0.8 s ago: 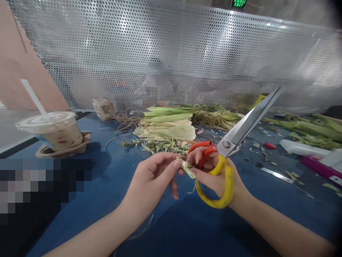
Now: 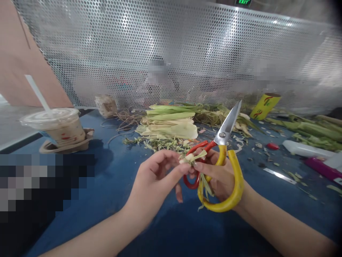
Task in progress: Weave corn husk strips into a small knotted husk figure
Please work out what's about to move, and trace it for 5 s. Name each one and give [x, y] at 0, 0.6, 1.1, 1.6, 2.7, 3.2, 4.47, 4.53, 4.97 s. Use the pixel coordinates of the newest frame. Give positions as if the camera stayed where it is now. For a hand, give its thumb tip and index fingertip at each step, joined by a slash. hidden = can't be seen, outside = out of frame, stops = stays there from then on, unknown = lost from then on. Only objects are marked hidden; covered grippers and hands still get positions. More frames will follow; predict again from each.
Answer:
scissors with red and yellow handles: [220, 148] [219, 150] [219, 149] [228, 145] [211, 157] [208, 166] hidden hidden [210, 170]
small knotted husk figure: [192, 161] [195, 160] [193, 160] [188, 163] [162, 148] [162, 149] [152, 149] [152, 149] [155, 150]
left hand: [189, 165]/[184, 165] [187, 170]/[185, 171] [190, 173]/[184, 166] [188, 169]/[183, 163] [158, 134]/[156, 128] [159, 136]/[155, 133] [156, 131]/[155, 129] [156, 131]/[154, 129] [157, 134]/[155, 130]
right hand: [193, 164]/[203, 161] [194, 164]/[204, 161] [193, 163]/[202, 161] [193, 162]/[207, 161] [198, 174]/[207, 169] [195, 184]/[207, 176] unknown

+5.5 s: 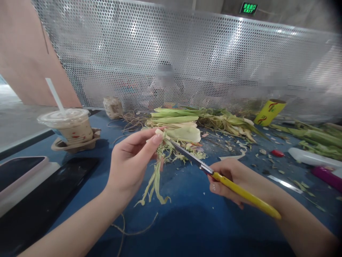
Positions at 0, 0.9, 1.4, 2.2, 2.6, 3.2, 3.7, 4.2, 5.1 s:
scissors with red and yellow handles: [213, 174] [213, 174] [212, 172] [223, 157] [183, 172] [178, 177] [243, 126] [206, 147] [201, 150]
small knotted husk figure: [161, 149] [163, 151] [167, 150] [172, 145] [145, 131] [142, 132] [173, 156] [181, 159] [174, 153]
left hand: [165, 135]/[163, 133] [166, 139]/[167, 135] [165, 139]/[166, 132] [165, 139]/[163, 132] [144, 121]/[137, 121] [136, 119]/[134, 122] [172, 146]/[171, 143] [181, 164]/[182, 141] [175, 156]/[170, 148]
right hand: [202, 194]/[220, 191] [204, 192]/[221, 193] [205, 191]/[220, 191] [216, 160]/[227, 179] [175, 192]/[181, 178] [181, 189]/[182, 182] [217, 133]/[234, 134] [183, 159]/[197, 156] [192, 167]/[203, 159]

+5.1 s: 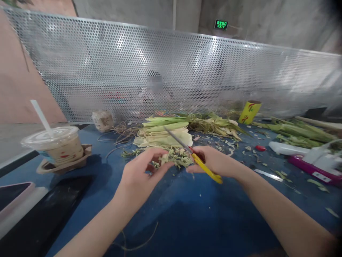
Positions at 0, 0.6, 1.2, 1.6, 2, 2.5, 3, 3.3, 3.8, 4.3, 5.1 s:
scissors with red and yellow handles: [193, 155] [182, 183] stops
small knotted husk figure: [169, 161] [153, 152] [179, 170] [181, 168] [179, 161] [180, 161] [179, 162] [179, 161] [181, 160] [177, 156] [180, 157]
left hand: [170, 164]/[165, 157] [160, 152]/[155, 141] [180, 174]/[177, 168] [177, 168]/[183, 163] [173, 164]/[174, 167] [180, 164]/[179, 172] [175, 160]/[173, 164] [174, 161]/[172, 166] [176, 160]/[175, 167] [175, 162]/[170, 146] [180, 168]/[176, 163]
right hand: [187, 173]/[197, 163] [199, 192]/[185, 175] [182, 179]/[182, 185] [176, 176]/[174, 180] [178, 164]/[178, 178] [182, 164]/[182, 165] [185, 161]/[187, 163] [184, 160]/[185, 160] [183, 157]/[188, 163] [176, 165]/[179, 166] [185, 165]/[191, 167]

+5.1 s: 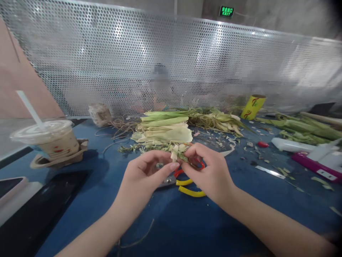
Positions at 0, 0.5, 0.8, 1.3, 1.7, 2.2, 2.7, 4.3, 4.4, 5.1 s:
small knotted husk figure: [177, 153] [174, 155] [174, 154] [175, 155] [174, 156] [172, 154] [165, 152] hidden hidden hidden
short piece of twine: [129, 244] [129, 244] [129, 244] [129, 244] [129, 244] [129, 244] [129, 244] hidden [117, 247] [115, 186]
left hand: [177, 165]/[172, 160] [172, 165]/[171, 161] [171, 160]/[168, 155] [170, 157]/[171, 156] [172, 158]/[170, 158] [167, 150]/[171, 148] [157, 144]/[156, 143] unknown
right hand: [183, 161]/[189, 165] [176, 163]/[186, 169] [174, 166]/[183, 170] [175, 168]/[185, 173] [174, 168]/[183, 172] [172, 166]/[181, 168] [174, 162]/[178, 178] [178, 164]/[176, 170] [178, 164]/[177, 171] [180, 162]/[180, 169]

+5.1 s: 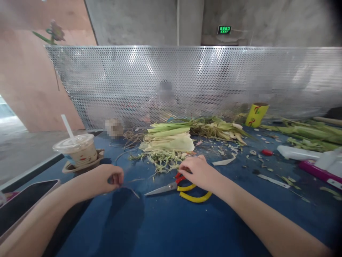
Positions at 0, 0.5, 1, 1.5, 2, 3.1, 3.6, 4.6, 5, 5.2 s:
short piece of twine: [126, 188] [123, 187] [121, 186] stops
wide pale corn husk: [177, 143] [177, 143] [185, 138] [189, 113] [183, 128] [181, 199] [179, 205] [178, 191] [230, 126] [240, 125]
narrow corn husk strip: hidden hidden hidden hidden hidden hidden hidden hidden [122, 141] [103, 167]
left hand: [113, 186]/[118, 190] [179, 146]/[179, 141] [191, 133]/[192, 128] [182, 96]/[184, 96] [161, 102]/[159, 104] [172, 167]/[170, 179] [175, 168]/[171, 174] [168, 162]/[165, 165] [122, 135]/[118, 143] [129, 134]/[127, 143]
right hand: [181, 169]/[181, 176] [188, 165]/[185, 170] [202, 148]/[199, 152] [197, 136]/[202, 127] [183, 156]/[177, 159] [175, 166]/[176, 165] [175, 170]/[177, 174] [180, 163]/[181, 159] [234, 124]/[240, 122] [248, 121]/[255, 122]

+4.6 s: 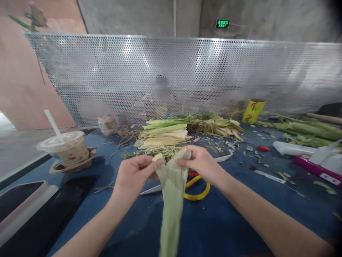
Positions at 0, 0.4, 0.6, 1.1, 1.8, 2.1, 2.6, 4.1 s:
wide pale corn husk: [174, 191] [227, 122] [238, 121] [197, 184] [172, 202] [187, 205] [187, 209] [189, 196]
narrow corn husk strip: hidden [110, 139] [87, 169] [156, 203] [153, 214] stops
left hand: [164, 160]/[160, 164] [112, 132]/[108, 141] [120, 131]/[118, 141] [164, 165]/[160, 165] [168, 167]/[168, 171] [171, 170]/[170, 178] [170, 175]/[170, 183] [171, 171]/[167, 164]
right hand: [177, 161]/[178, 157] [232, 119]/[238, 118] [246, 116]/[253, 117] [184, 149]/[184, 152] [172, 167]/[178, 175] [173, 166]/[178, 172] [175, 175]/[179, 180] [173, 158]/[179, 168]

